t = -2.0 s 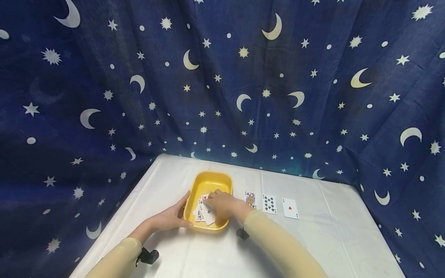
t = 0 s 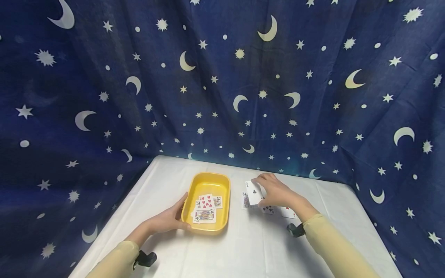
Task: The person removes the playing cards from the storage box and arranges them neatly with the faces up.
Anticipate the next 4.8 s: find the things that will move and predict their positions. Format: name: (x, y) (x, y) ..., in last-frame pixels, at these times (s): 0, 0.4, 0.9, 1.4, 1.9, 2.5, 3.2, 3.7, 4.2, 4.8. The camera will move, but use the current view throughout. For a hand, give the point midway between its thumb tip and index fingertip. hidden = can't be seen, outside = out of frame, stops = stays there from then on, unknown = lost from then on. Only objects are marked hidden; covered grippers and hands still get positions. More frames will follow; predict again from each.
ace of clubs card: (254, 192) (271, 194) (288, 198) (298, 205) (306, 209) (308, 210) stops
right hand: (257, 194) (274, 195) (291, 200) (301, 208) (309, 212) (312, 213) stops

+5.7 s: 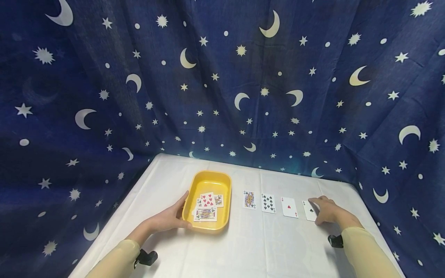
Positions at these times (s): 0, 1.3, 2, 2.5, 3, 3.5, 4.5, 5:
right hand: (315, 214) (246, 189) (213, 211) (207, 219) (209, 217) (209, 216) (209, 214) (209, 209)

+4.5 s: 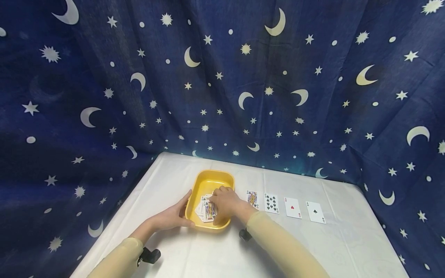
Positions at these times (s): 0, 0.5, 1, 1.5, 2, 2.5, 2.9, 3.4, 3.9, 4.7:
black king playing card: (210, 208) (210, 206) (226, 193) (253, 189) (275, 191) (302, 198) (318, 205) (329, 210) (338, 215) (338, 216)
right hand: (212, 213) (212, 209) (227, 196) (254, 191) (277, 193) (304, 201) (321, 208) (334, 214) (341, 219) (343, 220)

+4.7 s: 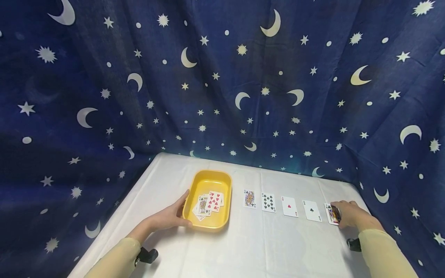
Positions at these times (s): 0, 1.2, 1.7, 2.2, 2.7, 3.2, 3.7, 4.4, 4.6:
right hand: (339, 218) (340, 218) (339, 211) (309, 191) (277, 186) (247, 190) (226, 194) (214, 200) (214, 203)

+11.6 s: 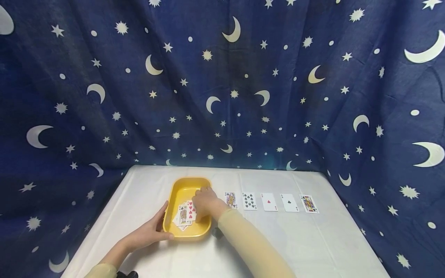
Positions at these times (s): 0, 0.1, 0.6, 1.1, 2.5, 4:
red hearts number card: (192, 210) (192, 210) (195, 200) (215, 194) (234, 224) (233, 228)
right hand: (196, 215) (196, 215) (198, 204) (216, 195) (236, 225) (234, 230)

